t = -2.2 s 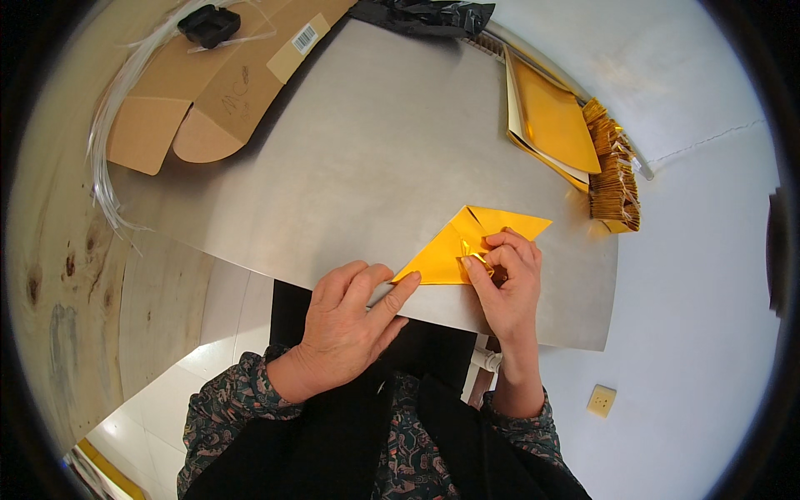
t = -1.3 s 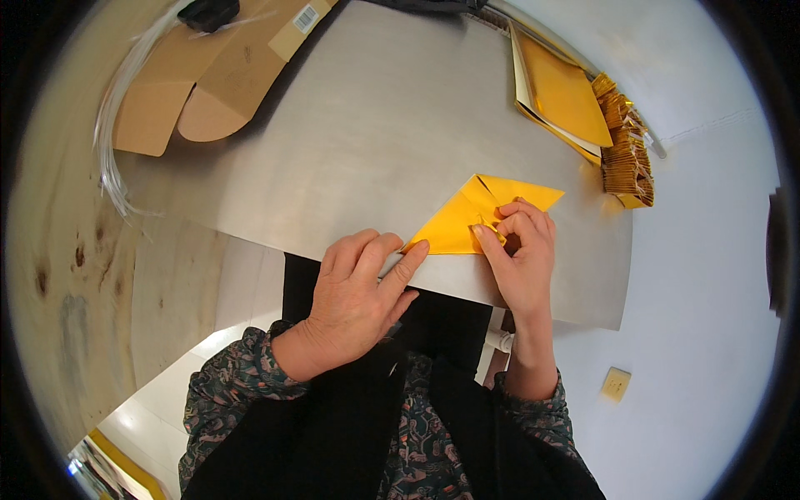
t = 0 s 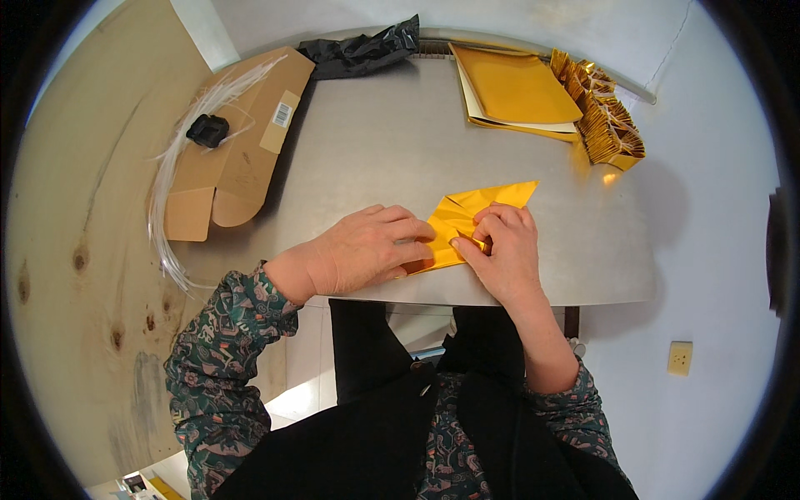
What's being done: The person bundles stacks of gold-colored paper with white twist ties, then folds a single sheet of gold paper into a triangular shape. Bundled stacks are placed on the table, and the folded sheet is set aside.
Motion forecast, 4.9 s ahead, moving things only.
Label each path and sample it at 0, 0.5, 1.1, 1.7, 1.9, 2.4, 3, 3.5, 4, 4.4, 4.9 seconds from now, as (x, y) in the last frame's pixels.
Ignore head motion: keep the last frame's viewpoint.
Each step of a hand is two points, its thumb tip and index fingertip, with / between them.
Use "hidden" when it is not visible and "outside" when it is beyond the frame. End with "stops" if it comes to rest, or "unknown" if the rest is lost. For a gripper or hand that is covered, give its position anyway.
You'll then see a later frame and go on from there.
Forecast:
folded gold paper sheet: (468, 227) (463, 231) (466, 230) (467, 229) (468, 229) (467, 227) (465, 227) (466, 227) (465, 225) (467, 226) (453, 269)
left hand: (405, 270)/(428, 256) (397, 270)/(432, 248) (399, 271)/(431, 245) (400, 269)/(431, 249) (398, 271)/(431, 248) (405, 271)/(440, 267) (407, 275)/(443, 267) (392, 281)/(420, 270) (399, 292)/(414, 268) (445, 284)/(454, 251) (419, 306)/(428, 283)
right hand: (460, 241)/(481, 240) (473, 236)/(485, 225) (420, 322)/(415, 271) (472, 314)/(477, 261) (476, 313)/(482, 260) (456, 314)/(460, 263) (460, 311)/(458, 261) (464, 310)/(461, 261) (464, 309)/(458, 264) (467, 310)/(470, 265) (483, 316)/(484, 263)

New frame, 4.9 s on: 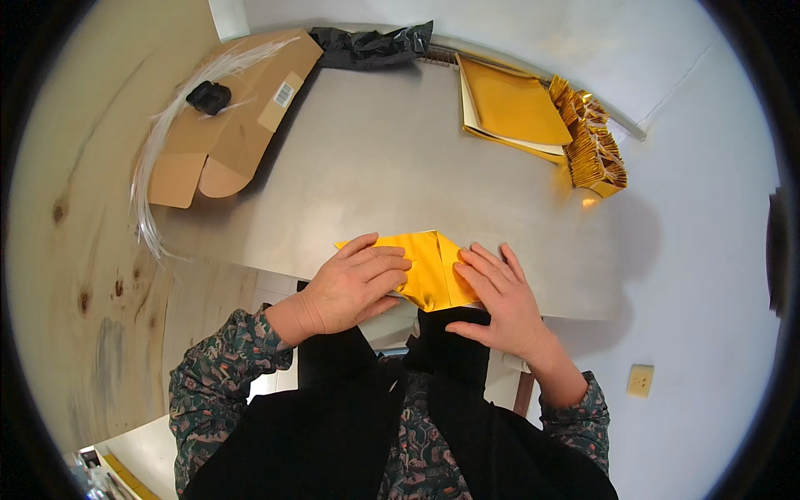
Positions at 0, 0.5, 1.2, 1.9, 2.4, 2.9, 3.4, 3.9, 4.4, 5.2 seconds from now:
folded gold paper sheet: (431, 269) (459, 241) (456, 243) (458, 244) (453, 245) (448, 243) (448, 241) (450, 241) (450, 238) (467, 234)
left hand: (394, 302)/(405, 280) (434, 220)/(442, 197) (449, 271)/(452, 237) (453, 272)/(455, 231) (447, 273)/(454, 230) (376, 262)/(379, 223) (404, 253)/(410, 221) (404, 253)/(409, 222) (419, 290)/(423, 252) (433, 299)/(449, 281)
right hand: (456, 318)/(462, 266) (504, 245)/(500, 220) (464, 308)/(462, 285) (497, 266)/(499, 241) (463, 247)/(463, 216) (464, 246)/(463, 214) (460, 272)/(462, 235) (466, 279)/(468, 263) (474, 232)/(474, 222) (480, 214)/(473, 197)

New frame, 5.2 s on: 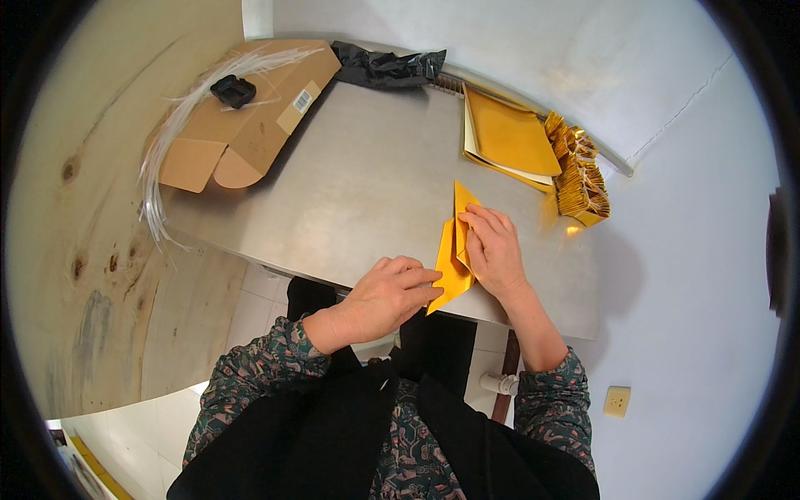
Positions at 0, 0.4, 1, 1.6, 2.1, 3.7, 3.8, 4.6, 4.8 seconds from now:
left hand: (422, 306)/(438, 291) (428, 311)/(441, 287) (434, 317)/(444, 290) (431, 314)/(442, 290) (431, 315)/(442, 291) (436, 251)/(444, 216) stops
right hand: (471, 233)/(466, 216) (464, 232)/(462, 213) (454, 233)/(456, 211) (450, 235)/(452, 213) (450, 234)/(452, 213) (449, 259)/(455, 221) (449, 263)/(457, 225) (465, 328)/(467, 287) (465, 332)/(467, 294)

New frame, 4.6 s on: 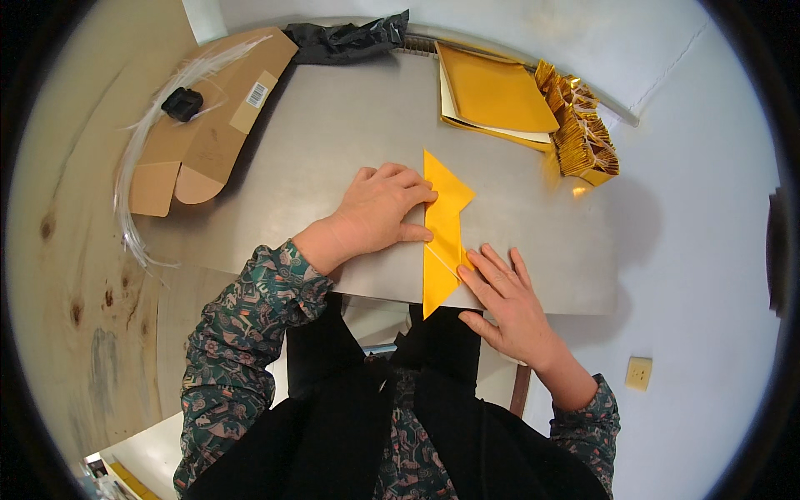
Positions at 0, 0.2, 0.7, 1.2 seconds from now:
right hand: (465, 316)/(462, 270) (465, 319)/(462, 278) (438, 239)/(445, 200) (444, 251)/(449, 206)

